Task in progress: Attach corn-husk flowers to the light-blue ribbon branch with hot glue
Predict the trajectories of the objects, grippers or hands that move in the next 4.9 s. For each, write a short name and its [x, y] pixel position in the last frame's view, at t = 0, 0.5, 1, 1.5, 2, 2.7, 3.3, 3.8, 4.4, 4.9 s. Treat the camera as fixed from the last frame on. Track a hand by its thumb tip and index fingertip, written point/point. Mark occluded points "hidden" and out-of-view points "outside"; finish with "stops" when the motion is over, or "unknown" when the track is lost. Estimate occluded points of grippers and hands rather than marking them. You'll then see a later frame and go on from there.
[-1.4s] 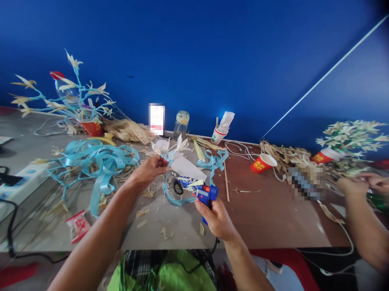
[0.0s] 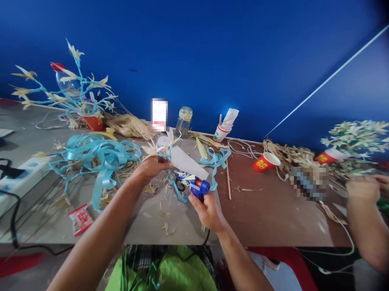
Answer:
blue hot glue gun: [196, 187] [191, 186] [190, 187] [191, 186] [190, 187] [194, 187] [194, 188] [196, 187] [200, 190] [230, 193]
light-blue ribbon branch with corn-husk flowers: [168, 155] [164, 157] [163, 157] [162, 157] [162, 158] [162, 157] [162, 158] [162, 157] [162, 156] [160, 153]
left hand: [174, 165]/[171, 165] [174, 162]/[172, 161] [174, 162]/[173, 159] [173, 162]/[172, 159] [173, 162]/[171, 158] [174, 162]/[172, 158] [174, 162]/[172, 159] [174, 163]/[172, 160] [173, 161]/[171, 160] [171, 156]/[171, 156]
right hand: [191, 195]/[188, 187] [188, 195]/[185, 183] [187, 195]/[184, 182] [187, 195]/[185, 180] [187, 194]/[185, 181] [190, 195]/[187, 186] [190, 195]/[187, 185] [190, 195]/[188, 182] [194, 200]/[191, 192] [224, 202]/[233, 187]

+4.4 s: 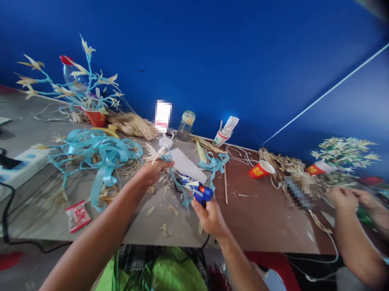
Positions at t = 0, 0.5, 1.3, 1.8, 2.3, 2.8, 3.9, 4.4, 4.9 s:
blue hot glue gun: [201, 192] [228, 197] [231, 192] stops
light-blue ribbon branch with corn-husk flowers: [164, 157] [163, 153] [166, 155] [186, 151] [187, 152] [186, 151] [186, 157] [186, 157] [182, 152]
left hand: [175, 163]/[173, 161] [175, 158]/[174, 158] [168, 162]/[172, 161] [176, 159]/[176, 157] [179, 163]/[178, 161] [177, 159]/[178, 163] [189, 169]/[189, 174] [190, 171]/[188, 175] [184, 164]/[184, 168]
right hand: [194, 201]/[192, 194] [222, 206]/[231, 192] [180, 177]/[176, 183] [189, 164]/[186, 164] [189, 164]/[186, 165] [190, 166]/[186, 167] [189, 165]/[187, 165] [193, 163]/[190, 163] [190, 166]/[188, 165]

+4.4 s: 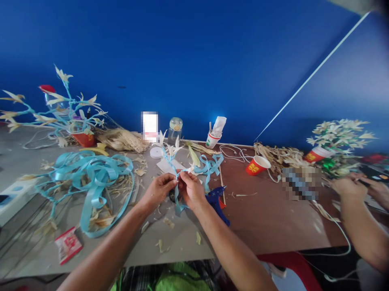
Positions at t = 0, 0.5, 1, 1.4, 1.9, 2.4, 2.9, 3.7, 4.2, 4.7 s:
blue hot glue gun: [216, 200] [216, 200] [216, 200] [216, 200] [216, 200] [216, 200] [212, 206] [249, 195] [196, 190] [187, 185]
light-blue ribbon branch with corn-husk flowers: [174, 167] [170, 162] [177, 164] [185, 168] [175, 168] [164, 160] [163, 158] [165, 160] [168, 159] [171, 157]
left hand: [179, 181]/[179, 185] [172, 174]/[173, 178] [173, 179]/[173, 181] [179, 181]/[180, 182] [173, 176]/[171, 181] [165, 173]/[164, 174] [162, 172]/[164, 172] [166, 175]/[168, 172] [165, 174]/[168, 171] [169, 175]/[170, 175]
right hand: [181, 172]/[179, 172] [179, 175]/[178, 174] [178, 173]/[175, 176] [182, 173]/[182, 177] [178, 174]/[176, 174] [188, 175]/[193, 192] [212, 199]/[215, 199] [248, 201]/[238, 197] [189, 196]/[183, 194] [182, 195]/[179, 195]

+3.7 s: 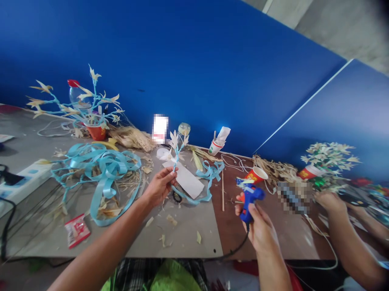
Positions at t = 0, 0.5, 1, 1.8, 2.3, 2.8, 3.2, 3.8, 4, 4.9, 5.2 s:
blue hot glue gun: [250, 199] [204, 188] [195, 184] [191, 186] [198, 187] [199, 187] [200, 187] [203, 184] [203, 184] [196, 189] [191, 190]
light-blue ribbon branch with corn-husk flowers: [176, 159] [178, 159] [181, 157] [179, 158] [179, 154] [184, 156] [183, 155] [184, 155] [183, 154] [175, 158] [178, 157]
left hand: [176, 173]/[177, 171] [175, 172]/[176, 170] [178, 173]/[178, 174] [176, 172]/[174, 175] [173, 169]/[174, 173] [177, 171]/[177, 176] [176, 170]/[177, 175] [177, 171]/[177, 177] [175, 170]/[177, 176] [173, 175]/[171, 182] [175, 175]/[174, 179]
right hand: [248, 204]/[239, 201] [197, 193]/[190, 191] [189, 193]/[185, 194] [187, 195]/[186, 195] [194, 193]/[187, 191] [193, 193]/[187, 194] [193, 192]/[189, 196] [199, 189]/[193, 196] [200, 190]/[194, 196] [189, 196]/[188, 199] [187, 197]/[186, 194]

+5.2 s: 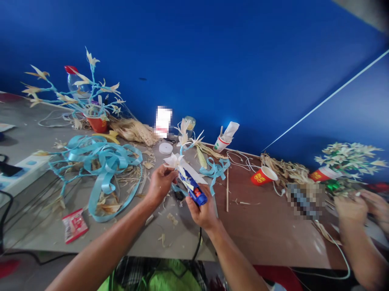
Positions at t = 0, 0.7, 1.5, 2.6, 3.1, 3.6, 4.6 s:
blue hot glue gun: [194, 191] [198, 187] [201, 188] hidden [218, 181] [218, 180] [211, 186]
light-blue ribbon branch with corn-husk flowers: [181, 154] [181, 154] [183, 154] [188, 158] [188, 156] [187, 156] [180, 152]
left hand: [177, 173]/[176, 177] [179, 170]/[176, 174] [179, 170]/[176, 174] [179, 168]/[177, 172] [180, 168]/[177, 172] [180, 168]/[178, 171] [175, 165]/[175, 170]

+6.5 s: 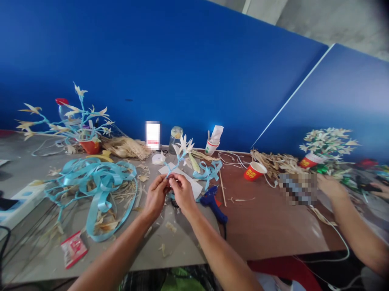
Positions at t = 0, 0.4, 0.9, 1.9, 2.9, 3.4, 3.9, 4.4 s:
light-blue ribbon branch with corn-husk flowers: [176, 164] [181, 167] [184, 166] [163, 171] [165, 172] [166, 173] [164, 167] [168, 174]
left hand: [170, 179]/[171, 177] [171, 180]/[164, 170] [175, 185]/[172, 177] [159, 169]/[158, 168] [164, 171]/[162, 170] [165, 174]/[163, 171] [167, 175]/[164, 172] [172, 181]/[169, 177]
right hand: [171, 179]/[169, 175] [171, 178]/[171, 181] [179, 177]/[177, 179] [177, 182]/[173, 181] [172, 185]/[172, 186] [173, 185]/[173, 185] [180, 176]/[180, 169] [178, 178]/[181, 169]

